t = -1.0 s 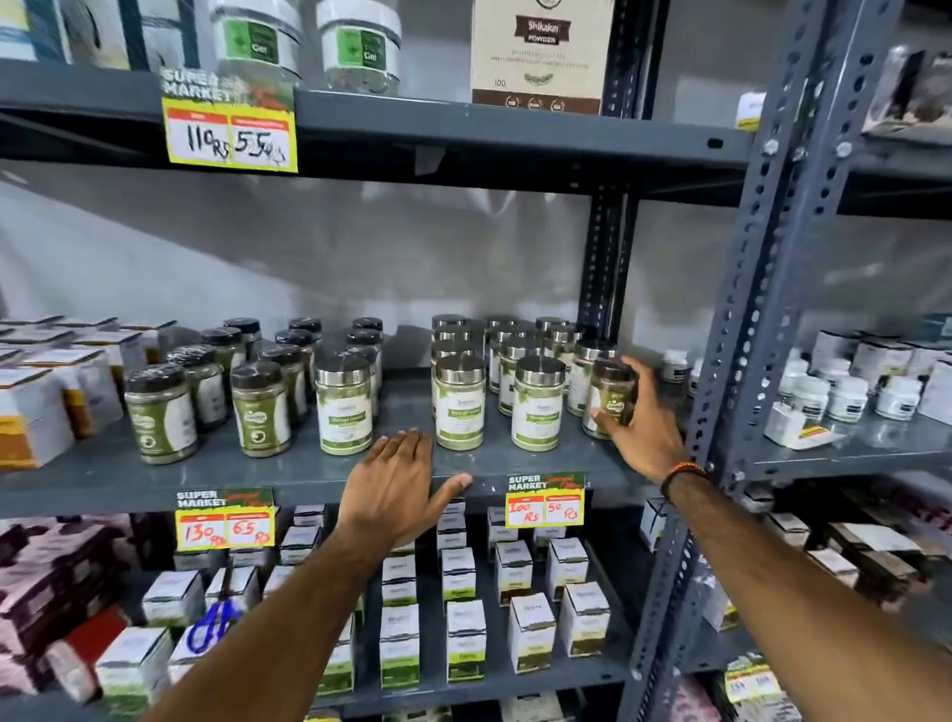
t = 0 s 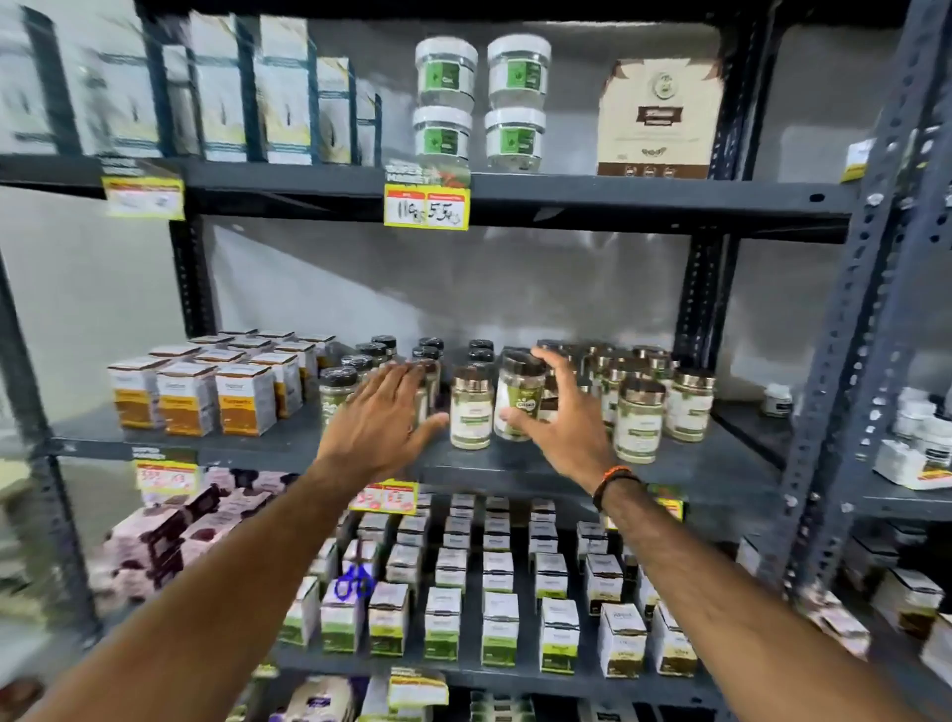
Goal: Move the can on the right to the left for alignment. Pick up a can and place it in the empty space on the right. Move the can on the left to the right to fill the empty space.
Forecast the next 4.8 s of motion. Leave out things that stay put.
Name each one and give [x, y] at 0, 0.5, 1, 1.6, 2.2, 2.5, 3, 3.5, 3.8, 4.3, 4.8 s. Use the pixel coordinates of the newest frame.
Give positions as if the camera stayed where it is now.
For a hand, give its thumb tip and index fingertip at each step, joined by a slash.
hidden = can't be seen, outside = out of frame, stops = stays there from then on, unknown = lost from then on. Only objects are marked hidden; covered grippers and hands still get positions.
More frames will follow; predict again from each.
green-label jar with dark lid: [519, 396] [433, 424] [433, 421] [432, 422] [432, 422] [432, 422] [432, 422] [432, 422] [432, 422] [432, 422] [440, 419]
white and green can with silver lid: [472, 409] [472, 409] [472, 409] [472, 406] [527, 376] [670, 357] [706, 428] [706, 426] stops
left hand: [444, 412]/[414, 371] [334, 449]/[316, 423] [335, 453]/[316, 429] [335, 454]/[315, 430] [356, 393]/[324, 357] [530, 392]/[495, 348] [555, 470]/[524, 440] [553, 469]/[523, 443] [555, 468]/[522, 445] [556, 469]/[523, 442] [530, 386]/[499, 338]
right hand: [501, 411]/[532, 348] [415, 441]/[442, 382] [411, 450]/[453, 380] [463, 434]/[483, 371] [518, 406]/[546, 336] [655, 388]/[698, 315] [694, 455]/[727, 391] [679, 464]/[724, 438] [685, 457]/[715, 444] [687, 458]/[710, 448] [574, 409]/[594, 366]

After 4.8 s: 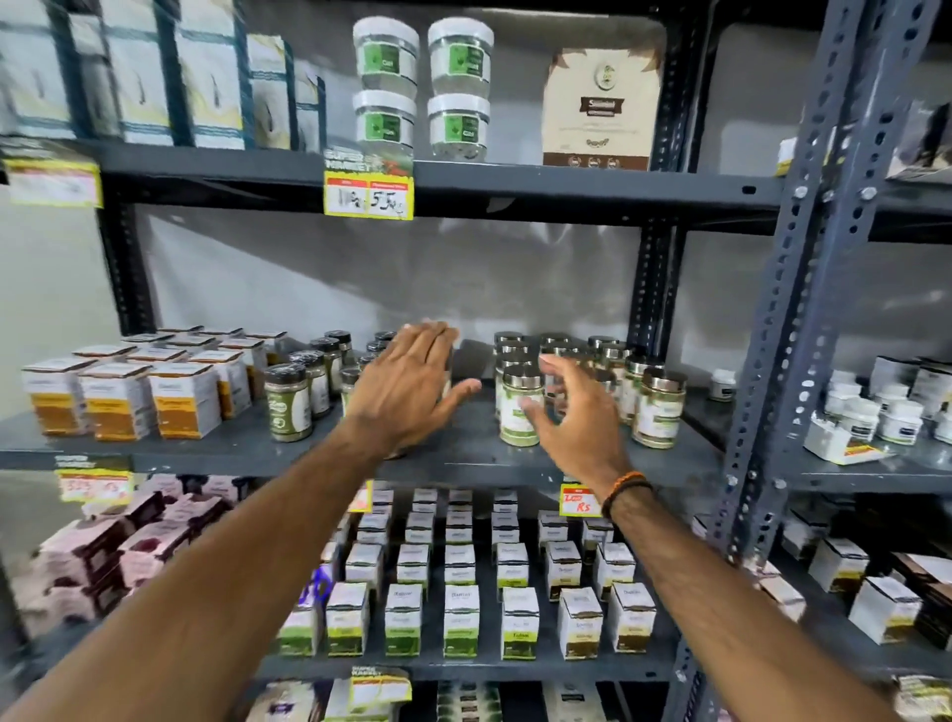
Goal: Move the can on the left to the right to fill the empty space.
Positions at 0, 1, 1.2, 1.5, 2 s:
green-label jar with dark lid: [393, 414] [409, 409] [427, 404] stops
left hand: [477, 377]/[448, 330] [265, 447]/[245, 433] stops
right hand: [523, 399]/[543, 356] [390, 431]/[415, 372] [405, 427]/[437, 367] [413, 441]/[440, 418] [412, 438]/[432, 423]

